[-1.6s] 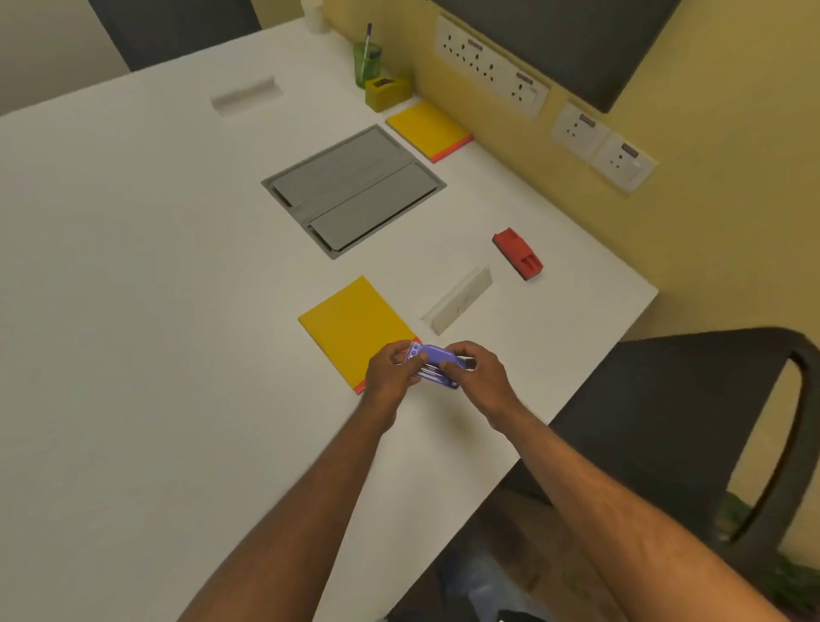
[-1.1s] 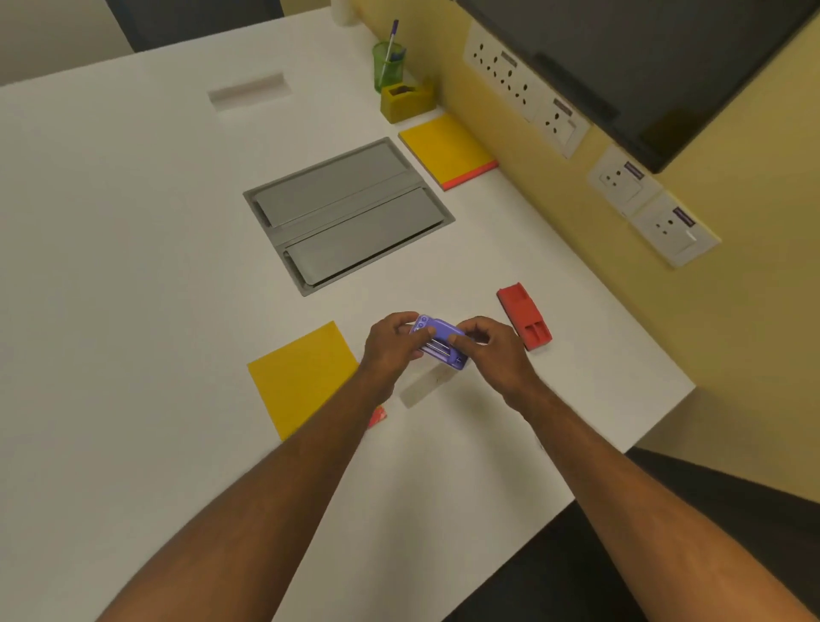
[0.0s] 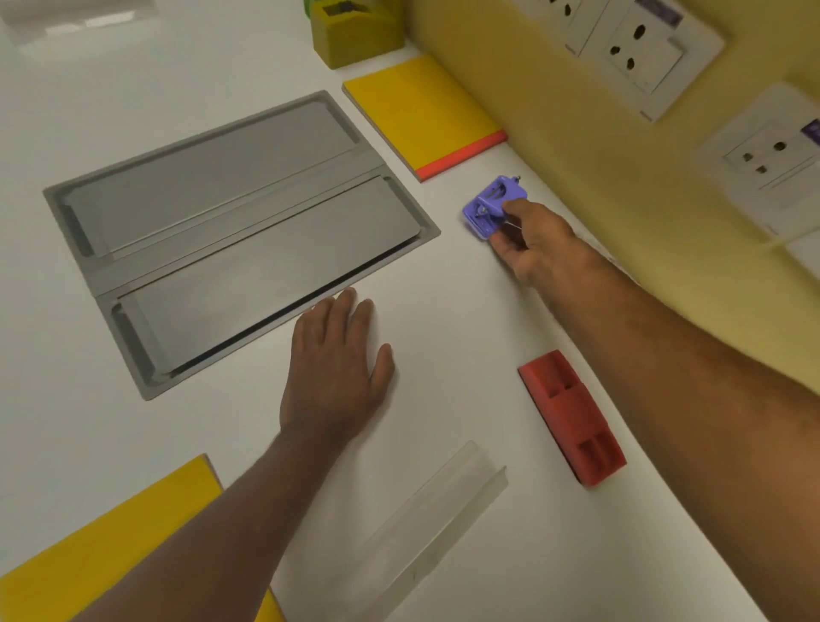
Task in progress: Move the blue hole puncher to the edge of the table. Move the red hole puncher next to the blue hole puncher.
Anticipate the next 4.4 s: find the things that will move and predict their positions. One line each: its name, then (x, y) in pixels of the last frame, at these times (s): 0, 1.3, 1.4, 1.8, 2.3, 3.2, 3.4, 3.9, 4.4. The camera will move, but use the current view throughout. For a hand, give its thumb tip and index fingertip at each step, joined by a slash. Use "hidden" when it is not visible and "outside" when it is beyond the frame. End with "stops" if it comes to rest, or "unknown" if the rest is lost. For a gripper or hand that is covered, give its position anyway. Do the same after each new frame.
blue hole puncher: (493, 208) (476, 183) stops
red hole puncher: (571, 417) (571, 417) (571, 417) (563, 400) (503, 269) (498, 225) stops
left hand: (380, 348)/(357, 308) (379, 347)/(357, 306) (381, 347)/(358, 306) (380, 348)/(358, 306) (378, 348)/(357, 307) (379, 346)/(357, 306) (378, 348)/(356, 306) (381, 349)/(360, 308) (166, 528)/(147, 474)
right hand: (499, 206)/(499, 203) (527, 288)/(547, 270) (536, 342)/(574, 312) (545, 419)/(577, 395) (515, 301)/(512, 254) (518, 222)/(501, 192) (521, 228)/(502, 188) (500, 306)/(512, 257) (309, 519)/(325, 463)

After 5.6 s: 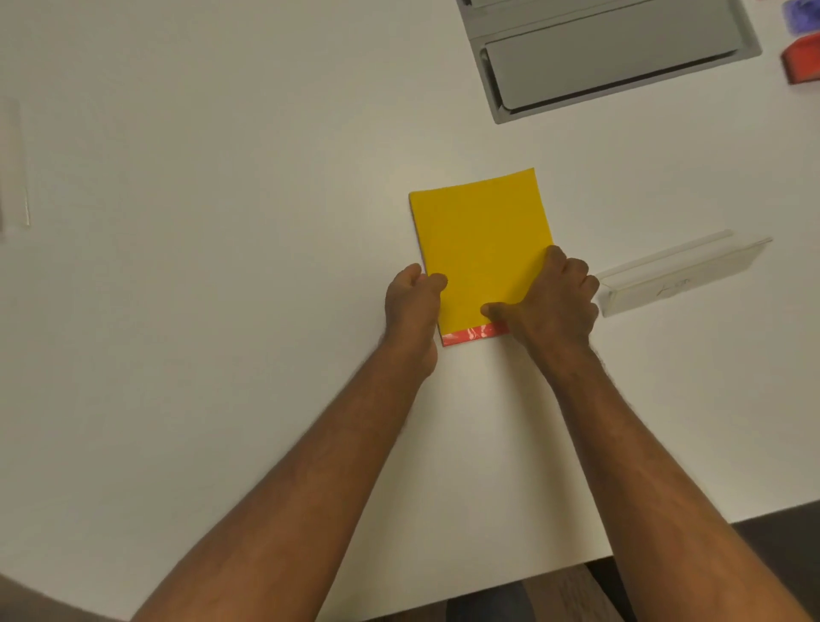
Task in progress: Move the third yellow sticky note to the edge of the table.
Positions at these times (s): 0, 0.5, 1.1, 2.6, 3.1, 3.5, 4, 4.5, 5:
yellow notepad with red spine: (484, 254) (481, 244) (631, 147) outside outside outside outside stops
left hand: (438, 277)/(422, 269) (420, 271)/(423, 247) (566, 183)/(574, 153) (629, 102)/(603, 62) (632, 99)/(603, 62) (628, 102)/(602, 64) stops
right hand: (479, 307)/(550, 255) (531, 286)/(573, 239) (696, 201)/(710, 188) outside outside outside outside outside outside

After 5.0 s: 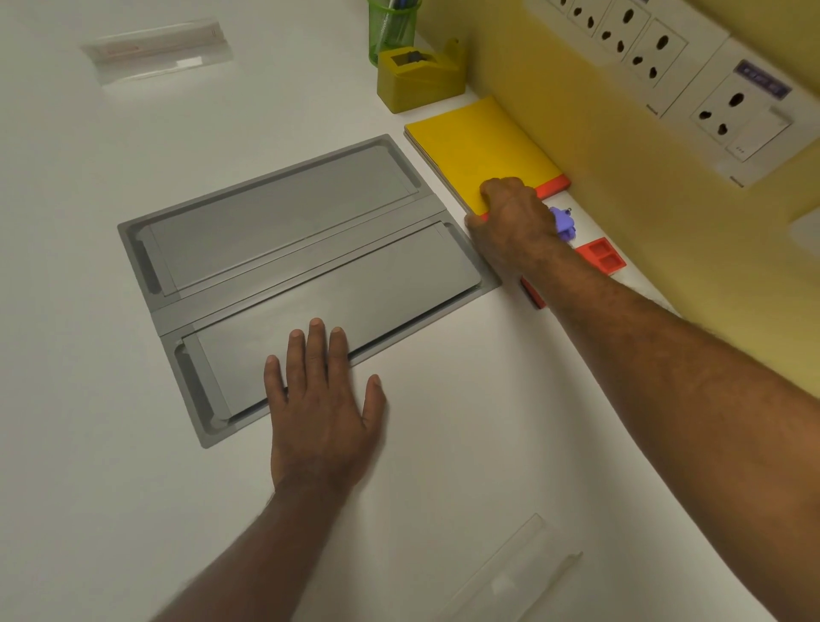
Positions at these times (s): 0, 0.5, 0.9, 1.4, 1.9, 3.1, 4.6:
left hand: (368, 382)/(330, 336) (363, 384)/(331, 339) (302, 578)/(273, 494) outside unknown
right hand: (471, 213)/(488, 196) (473, 286)/(496, 246) (492, 522)/(517, 450) outside unknown

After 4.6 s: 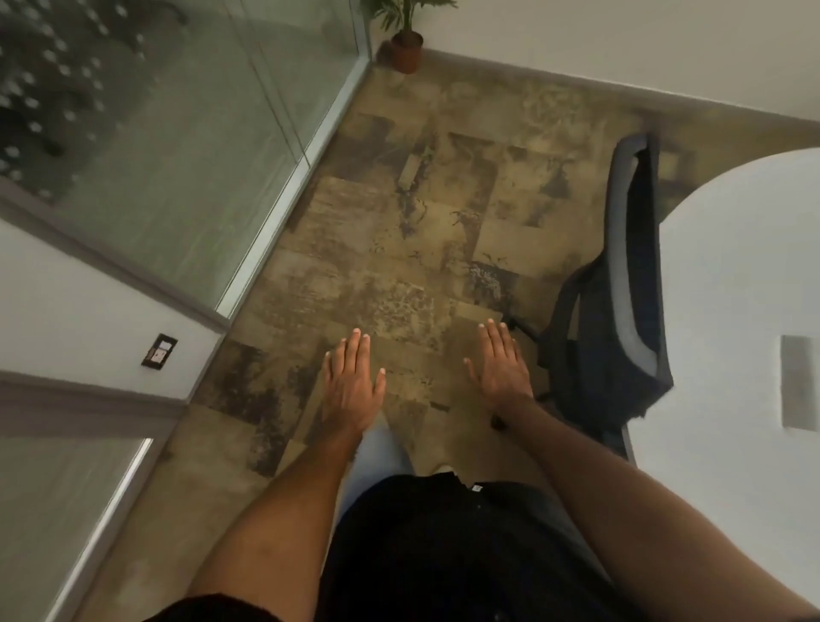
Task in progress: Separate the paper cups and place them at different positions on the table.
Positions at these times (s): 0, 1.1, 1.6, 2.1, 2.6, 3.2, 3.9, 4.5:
left hand: (381, 371)/(363, 339) (488, 70)/(490, 55) (618, 20)/(630, 4) (761, 3)/outside outside outside outside outside
right hand: (471, 356)/(488, 324) (547, 110)/(572, 105) (662, 64)/(691, 66) (794, 49)/outside outside outside outside outside

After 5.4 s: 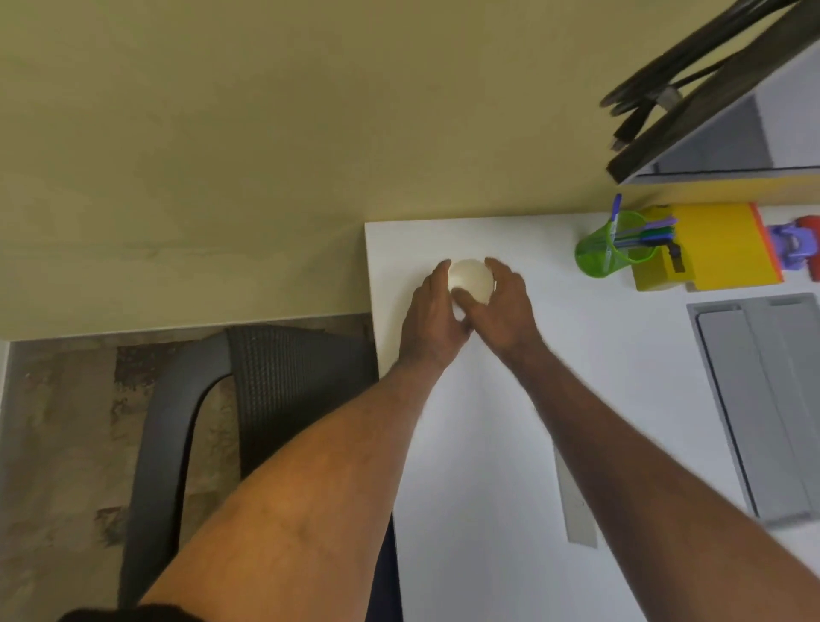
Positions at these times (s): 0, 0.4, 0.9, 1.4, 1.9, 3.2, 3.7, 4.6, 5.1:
white paper cup (stack base): (469, 286) (523, 439) outside outside outside (518, 593) outside outside outside
white paper cup: hidden hidden hidden outside outside (620, 599) (618, 599) (618, 599) hidden
left hand: (478, 314)/(445, 264) (530, 482)/(512, 410) outside outside outside outside/(529, 574) outside outside outside
right hand: (456, 292)/(490, 262) (506, 461)/(531, 435) outside outside outside outside/(666, 599) outside outside outside

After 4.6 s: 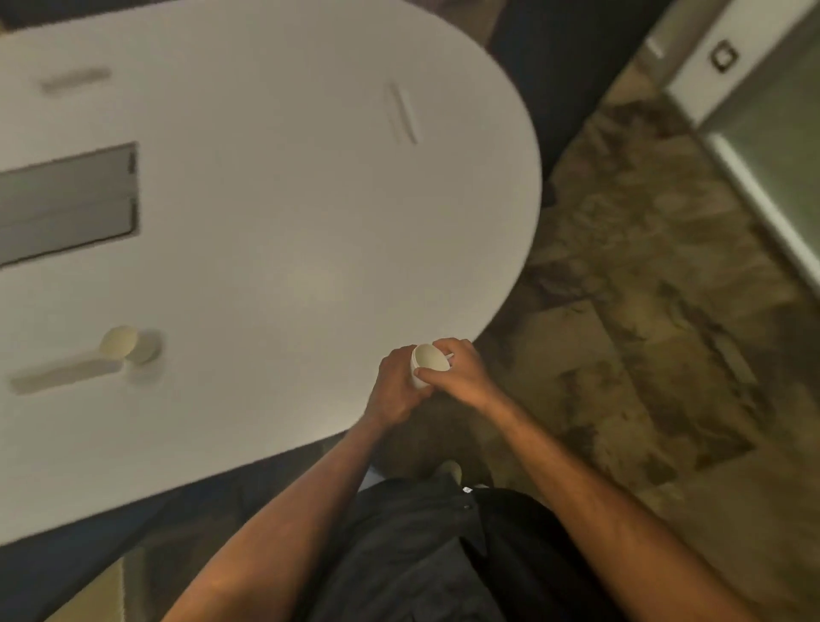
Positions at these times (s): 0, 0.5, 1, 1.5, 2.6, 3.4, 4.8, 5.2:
white paper cup (stack base): (428, 367) (552, 314) (602, 211) (671, 136) outside outside outside outside
white paper cup: (432, 360) (589, 307) (665, 238) (737, 155) outside outside outside (366, 3)
left hand: (450, 370)/(437, 370) (568, 332)/(564, 309) (619, 224)/(603, 200) (686, 147)/(665, 133) outside outside outside outside
right hand: (418, 374)/(431, 346) (591, 311)/(599, 300) (657, 244)/(681, 232) (725, 154)/(751, 145) outside outside outside outside/(358, 14)

